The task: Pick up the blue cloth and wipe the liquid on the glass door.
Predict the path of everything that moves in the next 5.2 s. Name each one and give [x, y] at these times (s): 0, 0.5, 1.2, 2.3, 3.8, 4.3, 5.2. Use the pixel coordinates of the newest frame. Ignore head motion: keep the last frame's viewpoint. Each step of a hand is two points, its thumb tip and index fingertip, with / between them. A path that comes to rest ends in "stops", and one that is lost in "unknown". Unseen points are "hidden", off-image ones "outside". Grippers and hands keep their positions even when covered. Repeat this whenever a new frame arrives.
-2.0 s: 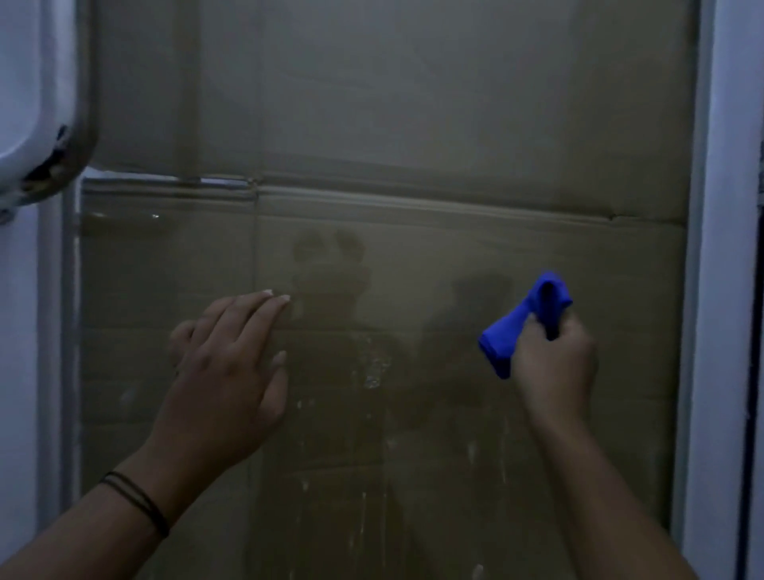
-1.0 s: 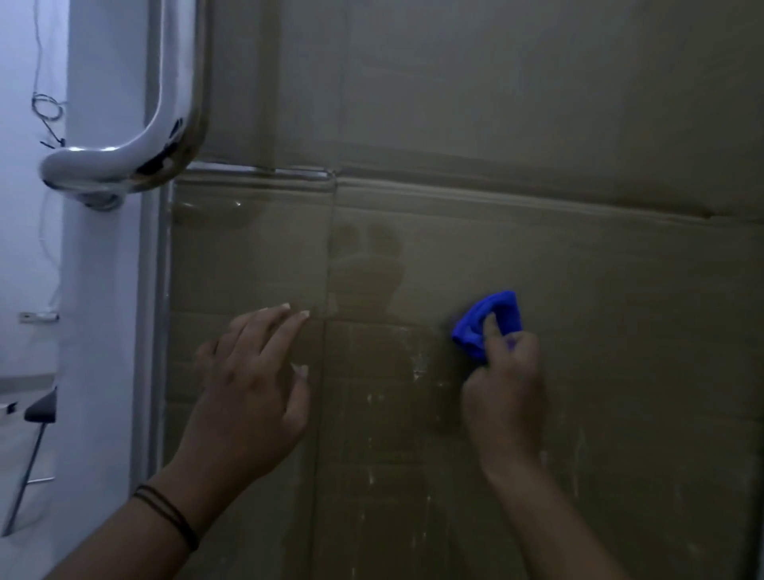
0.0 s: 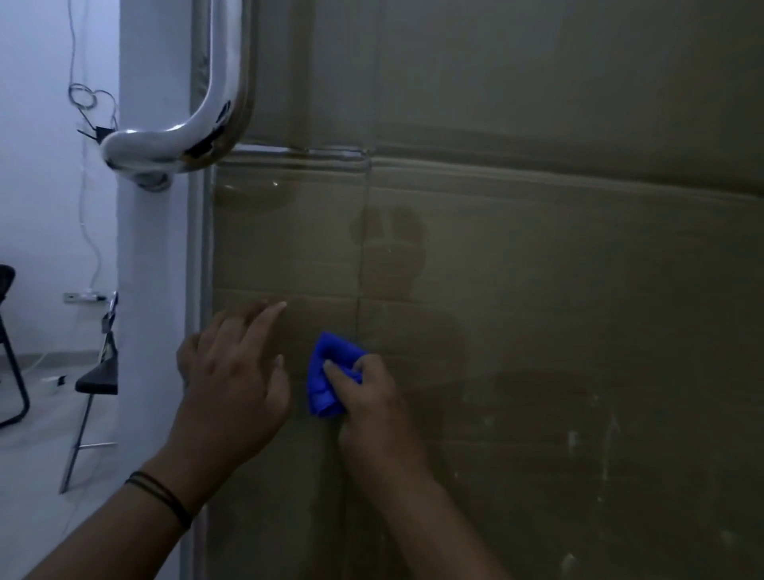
blue cloth: [333, 373] [416, 281] [297, 281] [267, 399] [351, 414] [420, 492] [302, 516]
left hand: [279, 369]/[277, 311] [222, 368]/[231, 316] [191, 370]/[214, 311] [200, 395]/[228, 336] [268, 411]/[283, 349] [386, 481]/[406, 467] [294, 494]/[298, 469]
right hand: [347, 393]/[325, 350] [426, 313]/[418, 271] [311, 298]/[300, 265] [288, 408]/[268, 388] [352, 439]/[345, 395] [429, 454]/[408, 450] [378, 490]/[378, 473]

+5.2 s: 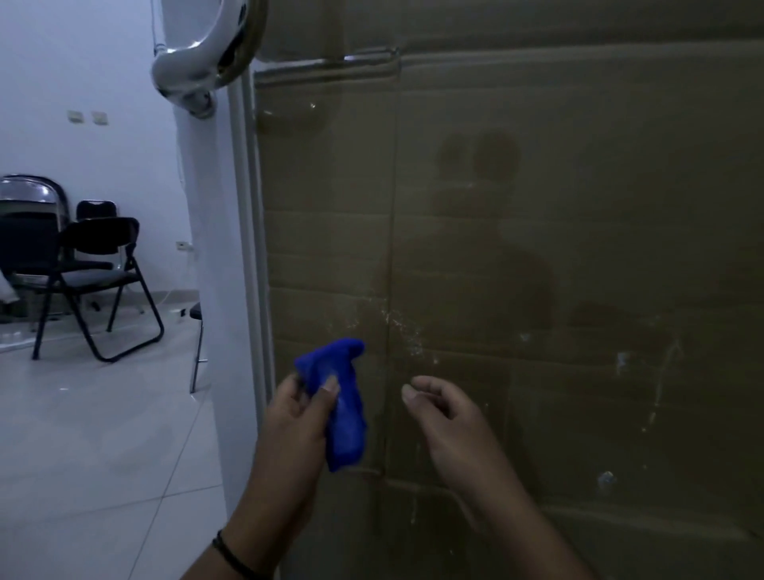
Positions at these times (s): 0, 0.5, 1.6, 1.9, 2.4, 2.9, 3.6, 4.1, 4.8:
blue cloth: [338, 397] [331, 308] [527, 312] [404, 322] [641, 348] [452, 262] [529, 250] [551, 239] [582, 225]
left hand: [330, 379]/[335, 362] [324, 331]/[328, 315] [514, 343]/[528, 322] [391, 340]/[394, 323] [628, 372]/[641, 360] [437, 261]/[433, 241] [515, 244]/[507, 221] unknown
right hand: [404, 383]/[408, 373] [456, 388]/[451, 388] [632, 386]/[625, 390] [739, 375]/[733, 365] outside outside outside unknown

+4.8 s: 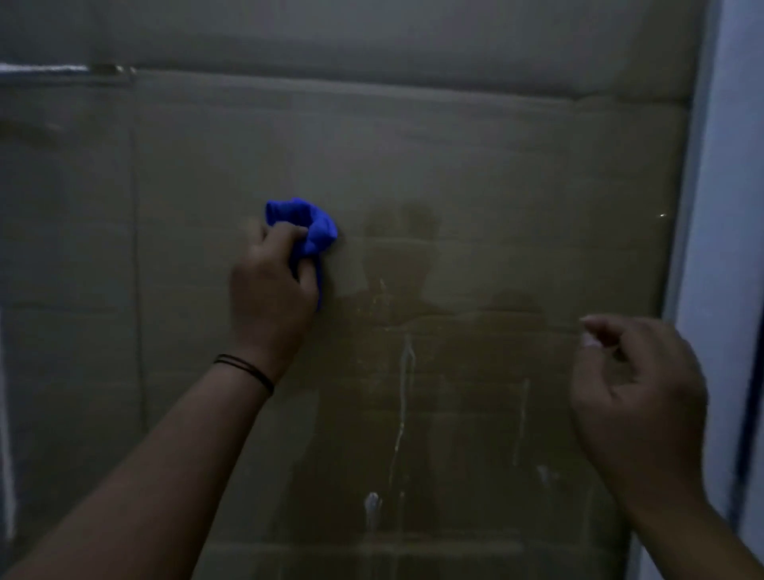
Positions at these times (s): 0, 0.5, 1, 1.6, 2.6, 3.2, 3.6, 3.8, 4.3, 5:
blue cloth: [304, 233] [360, 294] [443, 346] [506, 332] [534, 349] [531, 338] [632, 387] [649, 464] outside outside
left hand: [300, 256]/[301, 238] [341, 298]/[338, 287] [421, 358]/[427, 347] [481, 340]/[489, 334] [506, 348]/[515, 341] [504, 348]/[517, 341] [605, 407]/[614, 397] [635, 464]/[644, 452] [579, 559]/[579, 515] outside
right hand: [593, 338]/[580, 323] [619, 372]/[608, 349] [592, 382]/[591, 356] [599, 346]/[598, 324] [664, 351]/[659, 332] [682, 358]/[675, 345] [704, 354]/[691, 351] [701, 356]/[695, 351] outside/[590, 560] outside

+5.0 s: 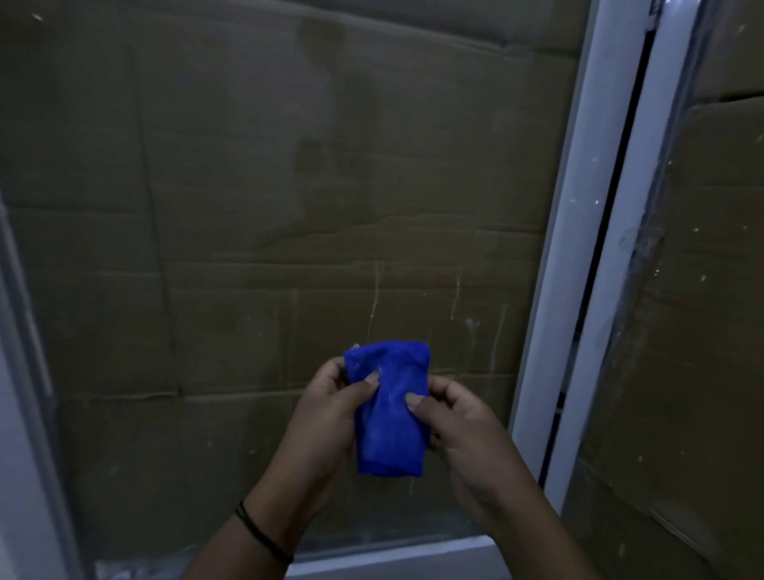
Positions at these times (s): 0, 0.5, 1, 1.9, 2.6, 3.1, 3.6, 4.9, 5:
blue cloth: [389, 407] [375, 417] [412, 454] [418, 473] [418, 470] [426, 479] [419, 491] [518, 357] [534, 330]
left hand: [378, 377]/[384, 360] [374, 388]/[378, 377] [390, 414]/[384, 402] [411, 440]/[416, 434] [378, 443]/[400, 438] [342, 421]/[392, 442] [417, 459]/[425, 447] [379, 368]/[383, 353] [367, 351]/[366, 339]
right hand: [404, 396]/[399, 383] [389, 402]/[396, 402] [434, 422]/[416, 417] [418, 441]/[413, 426] [427, 435]/[424, 436] [463, 405]/[446, 401] [456, 422]/[452, 422] [524, 357]/[533, 337] [538, 334]/[556, 307]

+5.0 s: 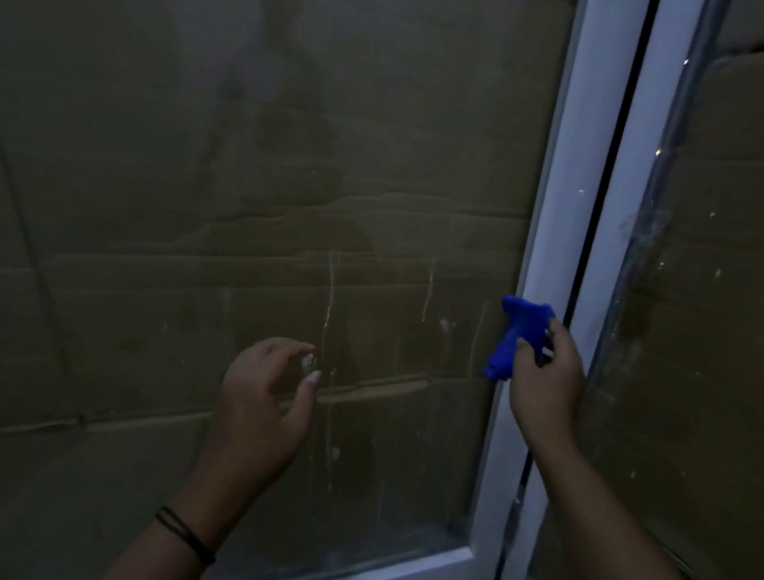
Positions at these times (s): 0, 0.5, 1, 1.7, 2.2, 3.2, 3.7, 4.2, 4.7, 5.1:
blue cloth: [519, 335] [427, 307] [464, 318] [271, 289] [471, 248] [320, 269] [321, 274] [227, 299] [201, 231] [51, 316]
left hand: [313, 370]/[313, 353] [220, 332]/[220, 315] [208, 321]/[205, 303] [184, 315]/[180, 294] [160, 311]/[160, 290] [65, 319]/[59, 280] [45, 335]/[38, 290] [3, 337]/outside outside outside
right hand: [524, 339]/[544, 307] [420, 323]/[425, 289] [475, 316]/[479, 296] [280, 342]/[253, 293] [482, 250]/[487, 219] [338, 270]/[345, 235] [302, 311]/[305, 268] [245, 294]/[246, 257] [193, 287]/[170, 230] [82, 305]/[57, 268]

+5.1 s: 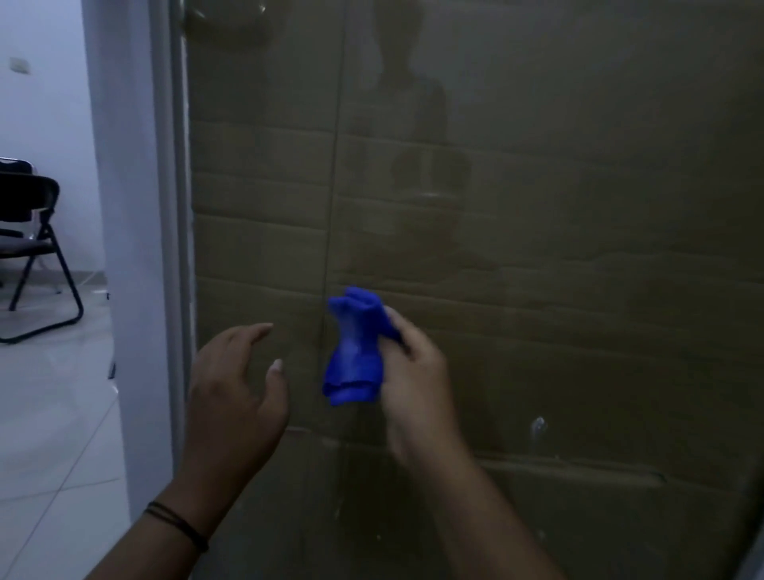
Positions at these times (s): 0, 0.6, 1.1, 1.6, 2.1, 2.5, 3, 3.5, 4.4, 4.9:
blue cloth: [358, 346] [460, 337] [320, 404] [313, 442] [167, 315] [293, 340] [200, 385] [387, 385] [411, 370] [504, 406]
left hand: [276, 367]/[270, 328] [288, 385]/[284, 345] [287, 381]/[314, 391] [301, 414]/[319, 407] [177, 319]/[179, 325] [284, 376]/[294, 355] [205, 372]/[211, 392] [373, 424]/[379, 400] [403, 404]/[409, 387] [497, 393]/[512, 388]
right hand: [376, 339]/[371, 304] [434, 380]/[442, 327] [332, 382]/[322, 360] [322, 408]/[316, 401] [321, 404]/[313, 415] [382, 400]/[375, 406] [443, 391]/[434, 387] [479, 398]/[468, 395] [580, 423]/[573, 420] [731, 451]/[721, 447]

